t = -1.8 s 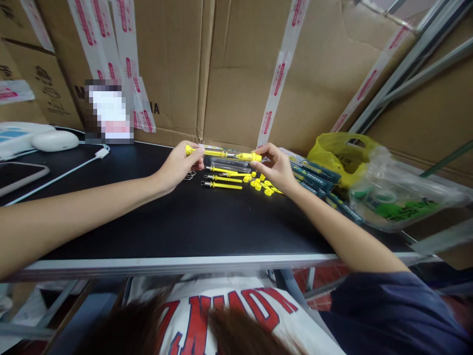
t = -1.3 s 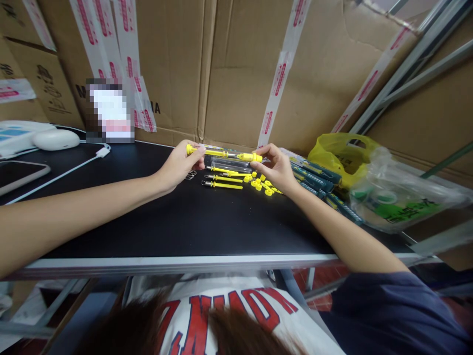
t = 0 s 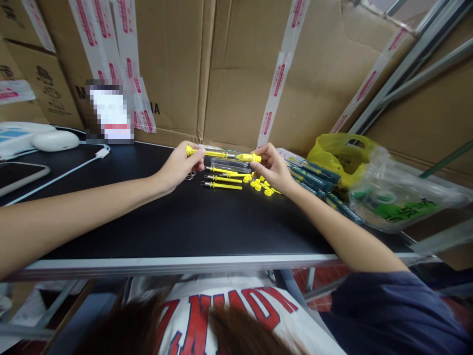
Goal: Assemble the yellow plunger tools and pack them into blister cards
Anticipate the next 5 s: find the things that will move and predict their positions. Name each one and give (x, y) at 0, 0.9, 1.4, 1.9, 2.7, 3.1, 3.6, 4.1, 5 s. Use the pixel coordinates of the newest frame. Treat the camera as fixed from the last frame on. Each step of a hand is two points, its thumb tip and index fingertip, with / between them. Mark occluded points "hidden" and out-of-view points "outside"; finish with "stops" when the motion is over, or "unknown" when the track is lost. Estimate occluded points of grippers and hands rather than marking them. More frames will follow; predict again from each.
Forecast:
yellow and clear plunger tool: (224, 155) (224, 153) (224, 154) (224, 154) (223, 155) (223, 155) (224, 154) (225, 157) (187, 162)
right hand: (251, 164)/(257, 157) (250, 163)/(255, 157) (251, 163)/(256, 157) (251, 164)/(255, 157) (250, 164)/(256, 159) (250, 165)/(258, 159) (251, 163)/(259, 158) (252, 162)/(255, 157) (230, 181)/(226, 178)

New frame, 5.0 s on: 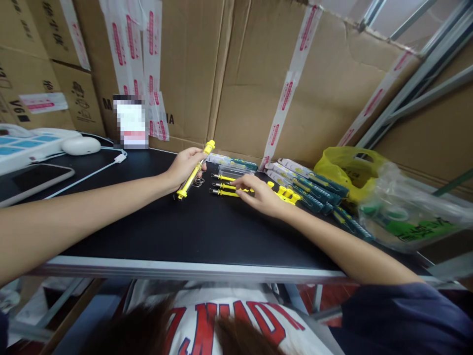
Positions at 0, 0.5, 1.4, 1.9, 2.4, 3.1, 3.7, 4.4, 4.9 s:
yellow and clear plunger tool: (197, 170) (196, 170) (201, 178) (208, 196) (208, 201) (208, 202) (207, 205) (205, 210) (209, 209)
metal wire hanging ring: hidden hidden (233, 169) (241, 184) (238, 187) (242, 179) (236, 183) (240, 184) (238, 172)
left hand: (209, 155)/(207, 156) (206, 154)/(206, 153) (214, 162)/(213, 164) (228, 184)/(227, 184) (228, 189)/(229, 188) (229, 187)/(227, 188) (228, 191)/(226, 191) (234, 186)/(226, 192) (229, 179)/(228, 191)
right hand: (237, 190)/(233, 186) (201, 171)/(201, 172) (233, 168)/(238, 164) (245, 192)/(245, 189) (238, 183)/(242, 191) (240, 185)/(244, 190) (236, 185)/(237, 186) (235, 193)/(236, 183) (232, 181)/(234, 190)

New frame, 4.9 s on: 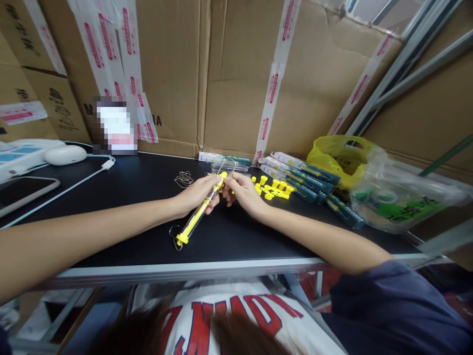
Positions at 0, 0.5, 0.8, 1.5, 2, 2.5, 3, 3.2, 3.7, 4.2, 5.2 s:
yellow and clear plunger tool: (202, 209) (203, 210) (203, 209) (199, 206) (193, 204) (199, 193) (203, 198) (204, 200) (204, 200) (203, 200) (206, 196)
metal wire hanging ring: (229, 170) (231, 168) (232, 170) (230, 169) (229, 174) (232, 175) (241, 188) (243, 187) (241, 190) (243, 188) (234, 199)
left hand: (221, 177)/(221, 189) (221, 177)/(223, 192) (224, 177)/(224, 191) (220, 176)/(220, 191) (220, 178)/(215, 190) (216, 170)/(220, 179) (227, 181)/(225, 188) (229, 184)/(227, 194) (230, 182)/(231, 195) (229, 185)/(228, 197) (224, 196)/(220, 199)
right hand: (224, 179)/(227, 188) (225, 182)/(228, 189) (225, 182)/(232, 184) (220, 180)/(231, 185) (221, 185)/(231, 183) (229, 178)/(236, 180) (235, 167)/(228, 177) (233, 182)/(226, 180) (235, 182)/(231, 180) (233, 184)/(234, 181) (230, 196)/(231, 189)

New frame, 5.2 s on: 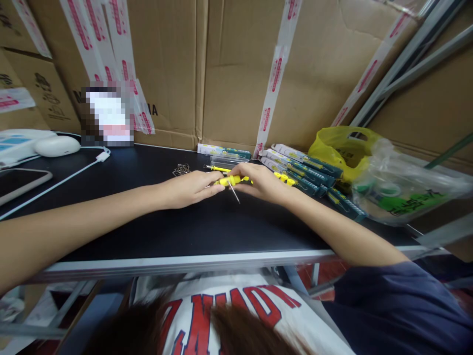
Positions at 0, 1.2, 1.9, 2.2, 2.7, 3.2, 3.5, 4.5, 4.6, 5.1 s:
yellow and clear plunger tool: (205, 189) (225, 169) (244, 158) (245, 157) (246, 155) (247, 152) (248, 154) (249, 159) stops
left hand: (224, 189)/(221, 192) (226, 171)/(226, 169) (223, 191)/(232, 168) (225, 187)/(224, 177) (225, 185)/(220, 175) (221, 178)/(215, 181) (222, 184)/(221, 189) (228, 187)/(221, 188) (229, 186)/(222, 189) (231, 186)/(221, 195)
right hand: (231, 189)/(231, 182) (246, 152)/(241, 148) (265, 133)/(260, 130) (266, 131)/(261, 131) (266, 131)/(262, 131) (269, 129)/(264, 129) (267, 131)/(264, 129) (259, 140)/(265, 142) stops

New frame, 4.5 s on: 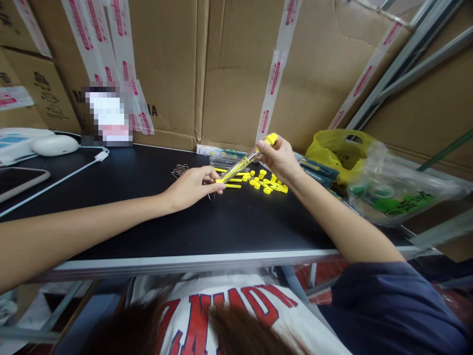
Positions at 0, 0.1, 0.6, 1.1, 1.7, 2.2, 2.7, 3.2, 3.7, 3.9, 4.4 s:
yellow and clear plunger tool: (248, 160) (248, 160) (248, 159) (245, 161) (250, 162) (258, 156) (278, 143) (266, 151) (226, 175) (222, 174) (216, 172)
left hand: (227, 187)/(219, 188) (228, 187)/(221, 189) (229, 186)/(220, 195) (220, 178)/(213, 183) (227, 179)/(222, 195) (224, 184)/(220, 196) (224, 185)/(215, 197) (223, 182)/(214, 195) (224, 186)/(228, 158) (220, 180)/(231, 159) (217, 178)/(225, 164)
right hand: (257, 141)/(263, 143) (258, 141)/(264, 143) (257, 140)/(263, 141) (251, 143)/(261, 157) (252, 144)/(262, 154) (264, 131)/(271, 147) (287, 119)/(289, 137) (277, 126)/(281, 145) (231, 164)/(236, 178) (227, 176)/(227, 176) (289, 157)/(295, 153)

